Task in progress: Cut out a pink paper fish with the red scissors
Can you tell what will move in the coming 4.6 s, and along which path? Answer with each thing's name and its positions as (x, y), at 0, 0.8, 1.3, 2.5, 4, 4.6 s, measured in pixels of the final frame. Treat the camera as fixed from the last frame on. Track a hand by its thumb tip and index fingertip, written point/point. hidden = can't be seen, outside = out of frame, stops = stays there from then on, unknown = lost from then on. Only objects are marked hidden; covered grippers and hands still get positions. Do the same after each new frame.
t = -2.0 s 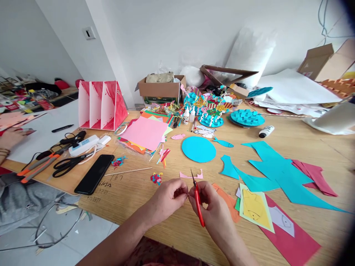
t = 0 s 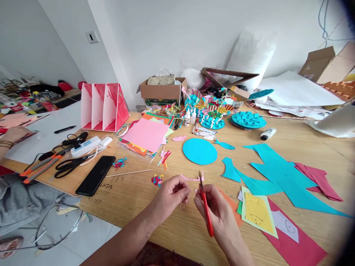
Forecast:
red scissors: (205, 202) (199, 212) (199, 212) (206, 210) (229, 201) (205, 172)
tiny pink paper piece: (189, 189) (187, 187) (187, 188) (157, 178) hidden hidden
left hand: (193, 189)/(188, 193) (190, 189)/(189, 193) (190, 189)/(189, 193) (153, 176)/(153, 182) (192, 172)/(196, 175) (187, 168)/(194, 170)
right hand: (193, 198)/(200, 201) (193, 207)/(201, 217) (192, 207)/(199, 216) (202, 205)/(205, 210) (216, 197)/(222, 198) (206, 172)/(206, 175)

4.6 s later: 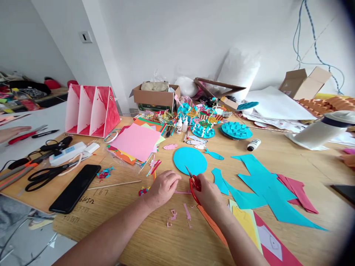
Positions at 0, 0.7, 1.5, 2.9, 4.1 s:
red scissors: (194, 184) (200, 183) (201, 184) (202, 185) (195, 209)
pink paper strip: (183, 193) (184, 187) (184, 190) (188, 185) (184, 182)
left hand: (176, 180)/(182, 182) (176, 182)/(184, 183) (178, 185)/(185, 184) (187, 188)/(189, 189) (184, 185)/(185, 188)
right hand: (195, 184)/(195, 187) (199, 182)/(202, 186) (200, 184)/(200, 185) (189, 183)/(197, 183) (188, 204)/(196, 213)

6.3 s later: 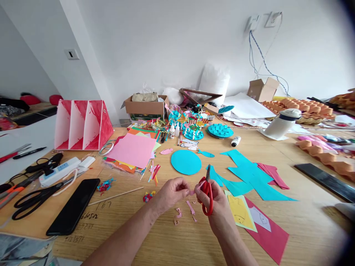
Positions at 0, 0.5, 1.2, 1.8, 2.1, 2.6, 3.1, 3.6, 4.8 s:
red scissors: (207, 191) (211, 197) (201, 226) (198, 228) (197, 234) (196, 236) (196, 236) (197, 239) (199, 240)
pink paper strip: (192, 192) (195, 192) (195, 198) (190, 204) (188, 206) (183, 209) (184, 210) (184, 212) (186, 215)
left hand: (193, 190)/(190, 191) (197, 190)/(194, 196) (195, 199)/(192, 204) (191, 203)/(188, 208) (187, 206)/(185, 210) (184, 205)/(181, 210) (185, 207)/(181, 212) (187, 214)/(185, 217) (189, 215)/(187, 219)
right hand: (195, 189)/(201, 189) (201, 192)/(203, 198) (193, 222)/(200, 231) (189, 224)/(199, 235) (189, 228)/(200, 240) (188, 230)/(199, 242) (188, 231)/(199, 241) (188, 233)/(198, 242) (192, 235)/(204, 245)

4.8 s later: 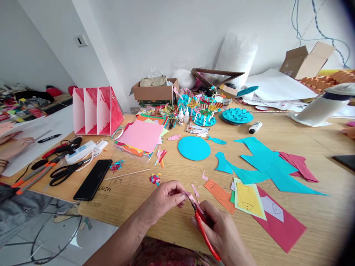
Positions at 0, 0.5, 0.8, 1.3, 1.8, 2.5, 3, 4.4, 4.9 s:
red scissors: (200, 219) (200, 219) (200, 219) (199, 219) (198, 218) (213, 204) (199, 195) (207, 192) (201, 200)
pink paper strip: (188, 196) (184, 194) (184, 193) (184, 195) (183, 193) (182, 192) (187, 193) (194, 189) (189, 185)
left hand: (191, 196)/(189, 200) (186, 193)/(183, 197) (187, 193)/(185, 197) (189, 198)/(188, 200) (185, 194)/(181, 197) (184, 190)/(182, 193) (187, 193)/(188, 197) (196, 188)/(193, 193) (189, 182)/(187, 188)
right hand: (193, 214)/(205, 224) (193, 214)/(206, 225) (192, 214)/(204, 224) (192, 214)/(203, 224) (191, 214)/(203, 224) (197, 204)/(202, 203) (191, 191)/(194, 192) (194, 187)/(200, 188) (191, 193)/(197, 198)

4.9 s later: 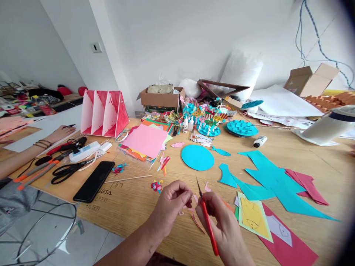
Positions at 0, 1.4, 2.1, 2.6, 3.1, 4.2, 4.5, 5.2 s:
red scissors: (205, 214) (198, 216) (197, 218) (197, 220) (199, 222) stops
pink paper strip: (193, 196) (190, 191) (185, 192) (188, 195) (189, 197) (185, 197) stops
left hand: (194, 193)/(191, 199) (192, 192)/(190, 195) (186, 190)/(185, 194) (189, 195)/(188, 198) (191, 198)/(190, 202) (187, 197)/(185, 200) stops
right hand: (195, 205)/(201, 211) (193, 211)/(198, 218) (191, 213)/(198, 221) (191, 213)/(197, 221) (192, 216)/(199, 224) (192, 219)/(199, 228) stops

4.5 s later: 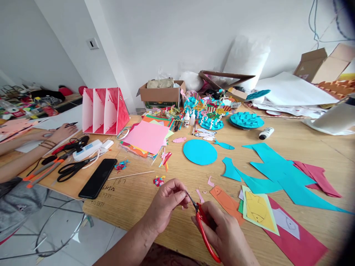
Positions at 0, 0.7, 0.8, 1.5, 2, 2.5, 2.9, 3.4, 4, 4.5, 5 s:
red scissors: (201, 219) (201, 219) (201, 218) (200, 219) (202, 221) (225, 221) (240, 215) (219, 170) (213, 171) (210, 172) (219, 166)
pink paper strip: (186, 193) (187, 192) (187, 192) (186, 192) (189, 195) (158, 179) hidden hidden hidden hidden hidden
small L-shaped pink paper scrap: (210, 183) (210, 183) (210, 183) (210, 183) (210, 183) (210, 183) (210, 183) (210, 183) hidden hidden (204, 172)
left hand: (188, 192)/(186, 196) (188, 192)/(186, 196) (188, 192)/(187, 196) (186, 191)/(185, 195) (187, 195)/(186, 200) (156, 180)/(157, 185) (156, 177)/(158, 183) (196, 176)/(200, 180) (192, 167)/(197, 170) (194, 170)/(200, 173) (201, 173)/(203, 172)
right hand: (195, 214)/(202, 224) (193, 214)/(203, 224) (194, 214)/(203, 224) (195, 215)/(201, 223) (197, 214)/(202, 222) (221, 215)/(221, 219) (228, 210)/(231, 213) (219, 170)/(221, 173) (215, 172)/(215, 173) (212, 173)/(212, 175) (207, 165)/(214, 166)

